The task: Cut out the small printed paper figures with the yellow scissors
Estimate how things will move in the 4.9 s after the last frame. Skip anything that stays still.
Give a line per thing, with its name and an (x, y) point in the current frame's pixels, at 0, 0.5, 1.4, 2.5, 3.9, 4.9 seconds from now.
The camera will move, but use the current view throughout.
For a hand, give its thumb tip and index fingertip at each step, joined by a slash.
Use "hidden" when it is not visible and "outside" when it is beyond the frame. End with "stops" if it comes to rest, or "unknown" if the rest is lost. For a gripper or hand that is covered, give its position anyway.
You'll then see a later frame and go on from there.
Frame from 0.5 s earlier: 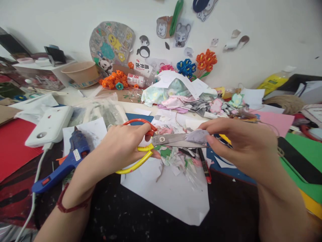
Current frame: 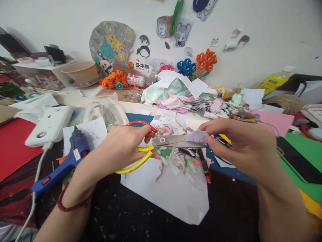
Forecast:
scissors with yellow and red handles: (158, 141) (158, 142) (158, 142) (161, 141) (169, 144) (161, 124)
small printed paper figure: (197, 137) (198, 137) (201, 136) (200, 135) (205, 138) (195, 141)
left hand: (158, 153)/(145, 141) (157, 153)/(145, 142) (157, 153)/(145, 144) (159, 149)/(149, 139) (172, 151)/(159, 145) (184, 145)/(162, 143)
right hand: (205, 137)/(206, 141) (206, 137)/(206, 141) (209, 137)/(209, 140) (209, 137)/(208, 140) (213, 138)/(211, 140) (204, 138)/(205, 140)

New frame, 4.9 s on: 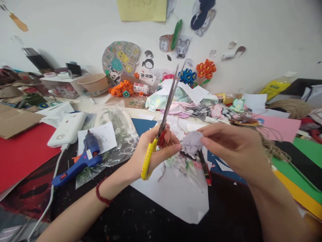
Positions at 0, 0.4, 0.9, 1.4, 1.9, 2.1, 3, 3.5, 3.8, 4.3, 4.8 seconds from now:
scissors with yellow and red handles: (162, 127) (163, 130) (165, 128) (164, 129) (164, 129) (163, 130) (155, 125) (164, 133) (170, 141) stops
small printed paper figure: (192, 142) (196, 140) (195, 142) (191, 143) (191, 144) (190, 144) (187, 142) (213, 130) (216, 126) (208, 128) (206, 128)
left hand: (182, 146)/(163, 144) (180, 144)/(163, 145) (179, 143)/(166, 143) (184, 147)/(167, 145) (182, 146)/(168, 145) (182, 147)/(168, 145) (178, 142)/(163, 140) (175, 147)/(164, 136) (180, 151)/(168, 141) (179, 150)/(169, 144) (182, 150)/(168, 146)
right hand: (200, 139)/(200, 141) (203, 137)/(204, 137) (200, 137)/(201, 140) (196, 140)/(196, 141) (196, 140)/(195, 142) (195, 140)/(194, 141) (195, 139)/(195, 143) (221, 129)/(223, 130) (224, 130)/(228, 135) (214, 133)/(218, 136) (213, 134)/(217, 135)

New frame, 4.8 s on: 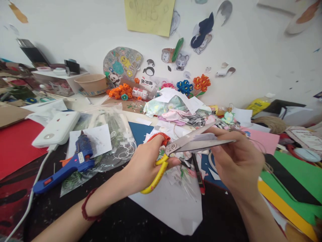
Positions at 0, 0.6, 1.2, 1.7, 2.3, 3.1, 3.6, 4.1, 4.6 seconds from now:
scissors with yellow and red handles: (171, 148) (171, 149) (170, 148) (154, 129) (160, 132) (154, 130) (156, 130) (153, 128) (156, 130)
small printed paper figure: (204, 138) (204, 138) (205, 138) (194, 144) (184, 151) (180, 144) (179, 143) (176, 147) (177, 149)
left hand: (180, 157)/(166, 152) (181, 158)/(164, 153) (178, 157)/(166, 150) (173, 139)/(160, 146) (179, 151)/(166, 147) (175, 146)/(162, 144) (174, 146)/(162, 145) (172, 144)/(160, 142) (173, 147)/(162, 142)
right hand: (210, 144)/(215, 145) (210, 143)/(214, 144) (210, 144)/(215, 145) (201, 144)/(205, 148) (189, 148)/(191, 151) (188, 146)/(185, 144) (183, 152)/(183, 153) (187, 146)/(184, 149) (188, 145)/(186, 148)

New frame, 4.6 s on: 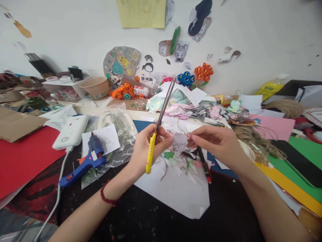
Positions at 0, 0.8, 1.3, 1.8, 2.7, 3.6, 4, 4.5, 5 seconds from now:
scissors with yellow and red handles: hidden hidden hidden hidden (161, 119) (149, 138) (136, 133) (149, 125) hidden
small printed paper figure: (180, 142) (181, 143) (181, 144) (179, 142) (201, 114) (225, 79) (215, 70) (212, 49) (228, 48)
left hand: (175, 140)/(165, 136) (176, 141)/(167, 139) (176, 141)/(166, 139) (175, 139)/(165, 138) (171, 136)/(163, 137) (167, 142)/(163, 135) (158, 142)/(155, 135) (155, 143)/(152, 136) (171, 119)/(164, 121)
right hand: (190, 137)/(189, 140) (190, 139)/(190, 141) (189, 141)/(188, 143) (190, 140)/(188, 140) (209, 120)/(209, 120) (239, 80)/(235, 78) (231, 69)/(225, 75) (233, 40)/(228, 50) (244, 40)/(234, 50)

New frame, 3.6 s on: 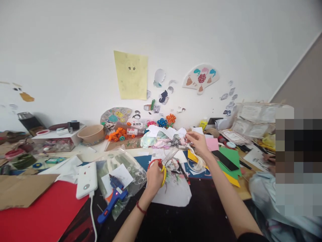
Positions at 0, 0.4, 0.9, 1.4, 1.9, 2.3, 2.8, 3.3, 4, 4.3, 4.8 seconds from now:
scissors with yellow and red handles: (164, 164) (157, 164) (160, 159) (173, 141) stops
small printed paper figure: (182, 133) (178, 134) (175, 128) (179, 131) (176, 130) (174, 126) (177, 127) (180, 129) (180, 134) (178, 137) (172, 130)
left hand: (164, 167)/(160, 163) (159, 168)/(155, 164) (156, 170)/(153, 165) (166, 153)/(162, 155) (173, 127)/(173, 129) (170, 130)/(173, 126) (174, 134)/(177, 131) (180, 136)/(179, 132) (177, 131)/(177, 128) (175, 134)/(176, 133) (169, 127)/(168, 129)
right hand: (186, 134)/(185, 132) (182, 135)/(181, 135) (180, 127)/(180, 128) (182, 130)/(181, 130) (179, 130)/(179, 131) (181, 126)/(175, 120) (182, 128)/(175, 119) (183, 134)/(182, 118) (183, 142)/(181, 118) (182, 143)/(178, 121) (173, 135)/(172, 127)

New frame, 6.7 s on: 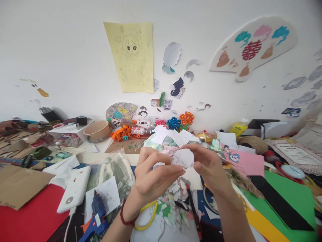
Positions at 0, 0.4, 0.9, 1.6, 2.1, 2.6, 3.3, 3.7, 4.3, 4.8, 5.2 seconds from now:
small printed paper figure: (183, 159) (184, 156) (179, 154) (182, 158) (184, 164) (179, 160) (179, 163) (180, 165) (184, 171) (176, 160) (178, 158)
left hand: (179, 168)/(181, 167) (176, 161)/(175, 162) (176, 152)/(172, 153) (180, 156)/(180, 159) (182, 159)/(183, 161) (182, 169)/(172, 165) (184, 169)/(178, 172) (185, 168)/(179, 173) (181, 165)/(179, 162) (172, 150)/(168, 157) (172, 150)/(169, 157)
right hand: (191, 165)/(180, 149) (186, 156)/(182, 151) (185, 157)/(187, 160) (179, 172)/(181, 145) (183, 172)/(185, 150) (182, 168)/(182, 150) (181, 171)/(181, 153) (181, 174)/(180, 154) (190, 174)/(179, 147) (181, 163)/(182, 167) (183, 159)/(184, 166)

